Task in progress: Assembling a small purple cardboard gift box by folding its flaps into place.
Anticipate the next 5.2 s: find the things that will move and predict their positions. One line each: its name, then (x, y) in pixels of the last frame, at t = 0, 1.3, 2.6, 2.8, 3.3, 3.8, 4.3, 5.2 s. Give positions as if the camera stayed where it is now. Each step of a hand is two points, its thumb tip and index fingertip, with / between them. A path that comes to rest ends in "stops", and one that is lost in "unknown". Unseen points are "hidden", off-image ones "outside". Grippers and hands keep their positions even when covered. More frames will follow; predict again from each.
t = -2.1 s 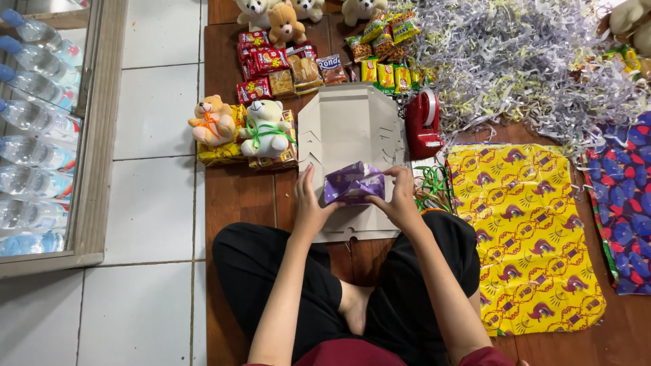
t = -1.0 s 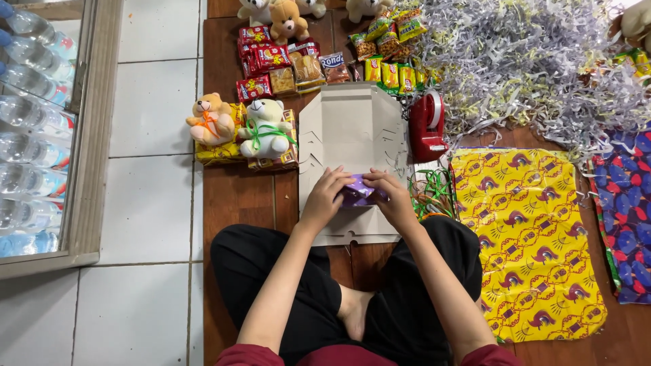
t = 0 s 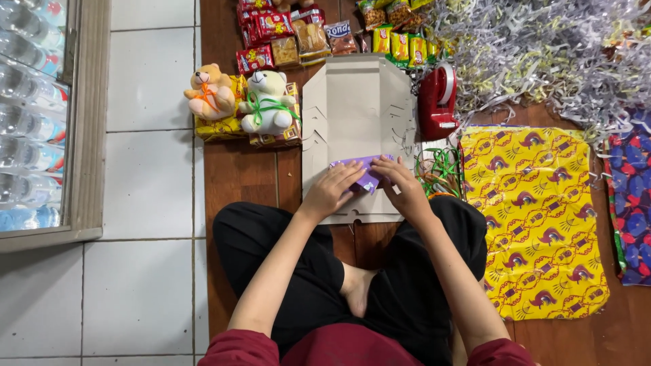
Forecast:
left hand: (358, 190)/(364, 170) (356, 185)/(365, 165) (359, 186)/(366, 175) (357, 187)/(366, 176) (349, 201)/(333, 154) (356, 198)/(337, 154) (354, 169)/(364, 157) (351, 172)/(362, 168)
right hand: (382, 178)/(371, 166) (378, 188)/(363, 182) (387, 197)/(371, 161) (387, 200)/(371, 162) (384, 191)/(373, 156) (380, 179)/(396, 155) (374, 167)/(370, 144) (372, 186)/(362, 170)

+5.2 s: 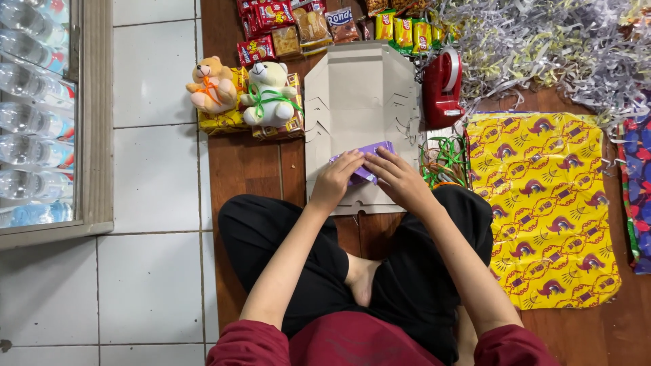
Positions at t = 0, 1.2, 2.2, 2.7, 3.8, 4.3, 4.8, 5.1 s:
small purple paper-wrapped gift box: (364, 163) (368, 158) (367, 160) (366, 162) (365, 163) (365, 159) (372, 167) (377, 168)
left hand: (355, 163)/(365, 159) (368, 176)/(371, 161) (358, 176)/(367, 158) (337, 164)/(331, 145) (344, 186)/(333, 165) (348, 191)/(324, 151) (359, 196)/(359, 170) (362, 197)/(360, 159)
right hand: (376, 176)/(365, 162) (379, 170)/(373, 173) (370, 179)/(371, 176) (368, 176)/(367, 177) (367, 178)/(366, 178) (368, 185)/(367, 155) (386, 151)/(381, 134) (394, 167)/(393, 168)

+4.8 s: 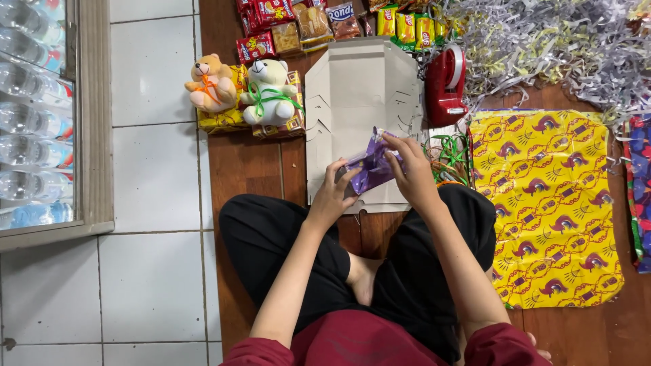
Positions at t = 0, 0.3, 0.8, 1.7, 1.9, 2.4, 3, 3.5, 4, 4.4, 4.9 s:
small purple paper-wrapped gift box: (372, 167) (377, 168) (381, 166) (383, 165) (381, 163) (377, 163) (384, 164) (380, 157) (377, 153) (377, 151) (371, 157)
left hand: (358, 196)/(359, 169) (362, 196)/(359, 159) (370, 200)/(363, 158) (385, 198)/(360, 169) (386, 199)/(364, 181) (382, 199)/(370, 184) (368, 203)/(364, 186) (355, 189)/(358, 166) (356, 177)/(355, 166) (353, 180)/(351, 174) (351, 178)/(349, 179)
right hand: (387, 151)/(382, 134) (394, 168)/(393, 168) (407, 172)/(398, 170) (392, 161)/(401, 162) (393, 156)/(400, 160) (388, 155)/(391, 159) (371, 199)/(365, 196) (362, 181)/(356, 181) (363, 180)/(356, 176) (364, 176)/(357, 178) (416, 156)/(406, 148)

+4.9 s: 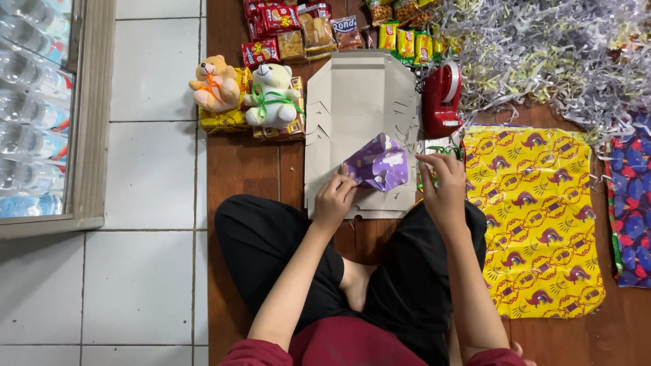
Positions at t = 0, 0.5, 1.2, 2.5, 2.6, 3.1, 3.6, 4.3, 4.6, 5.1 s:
small purple paper-wrapped gift box: (376, 166) (376, 162) (378, 164) (376, 166) (376, 166) (382, 160) (386, 156) (386, 160) (385, 163) (385, 168)
left hand: (356, 185)/(354, 185) (354, 182)/(352, 182) (361, 183)/(357, 184) (359, 183)/(354, 184) (359, 183)/(354, 184) (380, 186)/(377, 181) (385, 177)/(386, 178) (384, 176)/(385, 174) (384, 175)/(386, 173) (367, 181)/(363, 176)
right hand: (423, 166)/(414, 157) (394, 179)/(393, 170) (387, 174)/(388, 159) (381, 178)/(384, 176) (382, 177)/(384, 176) (385, 181)/(387, 181) (391, 184)/(394, 180) (389, 186)/(397, 176) (394, 184)/(398, 181) (399, 180)/(403, 178)

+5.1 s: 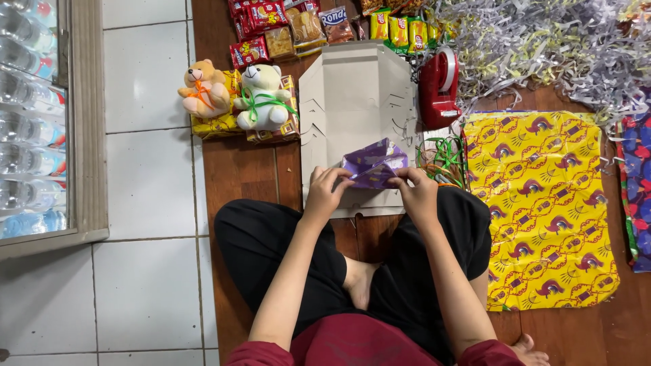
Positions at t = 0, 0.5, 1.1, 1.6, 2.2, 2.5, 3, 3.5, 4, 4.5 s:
small purple paper-wrapped gift box: (373, 167) (372, 171) (373, 171) (373, 174) (375, 176) (375, 180) (376, 174) (372, 158) (371, 154) (369, 153)
left hand: (355, 182)/(351, 177) (344, 170)/(345, 152) (354, 169)/(354, 157) (374, 181)/(355, 160) (374, 181)/(353, 162) (375, 185)/(359, 166) (364, 169)/(367, 158) (361, 151)/(360, 148) (359, 146)/(365, 151) (355, 153)/(363, 152)
right hand: (389, 178)/(393, 176) (388, 183)/(393, 182) (386, 182)/(391, 181) (383, 183)/(392, 174) (385, 181)/(396, 145) (385, 184)/(385, 162) (385, 176)/(385, 158) (382, 156)/(382, 143) (384, 156)/(380, 145) (375, 173)/(372, 145)

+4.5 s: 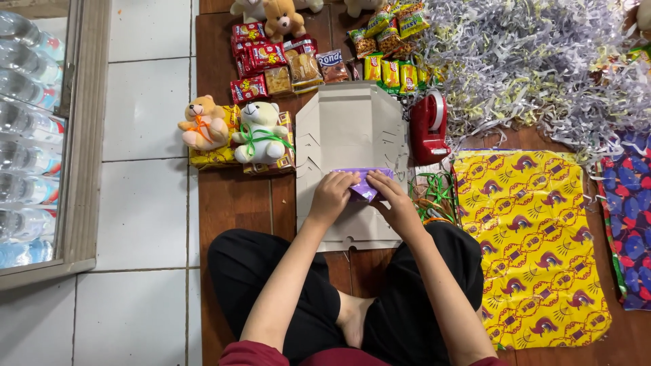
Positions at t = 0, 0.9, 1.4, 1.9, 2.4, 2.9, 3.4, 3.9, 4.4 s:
small purple paper-wrapped gift box: (363, 183) (364, 187) (364, 199) stops
left hand: (350, 183)/(358, 182) (362, 201)/(360, 191) (364, 212)/(357, 205) (362, 216)/(356, 212) (361, 214)/(356, 215) (363, 216)/(357, 209) stops
right hand: (369, 203)/(366, 176) (373, 195)/(369, 193) (374, 209)/(373, 211) (378, 187)/(365, 174) (366, 193)/(358, 162) (374, 236)/(362, 217) (370, 196)/(369, 175) (368, 212)/(392, 177) (366, 212)/(367, 212)

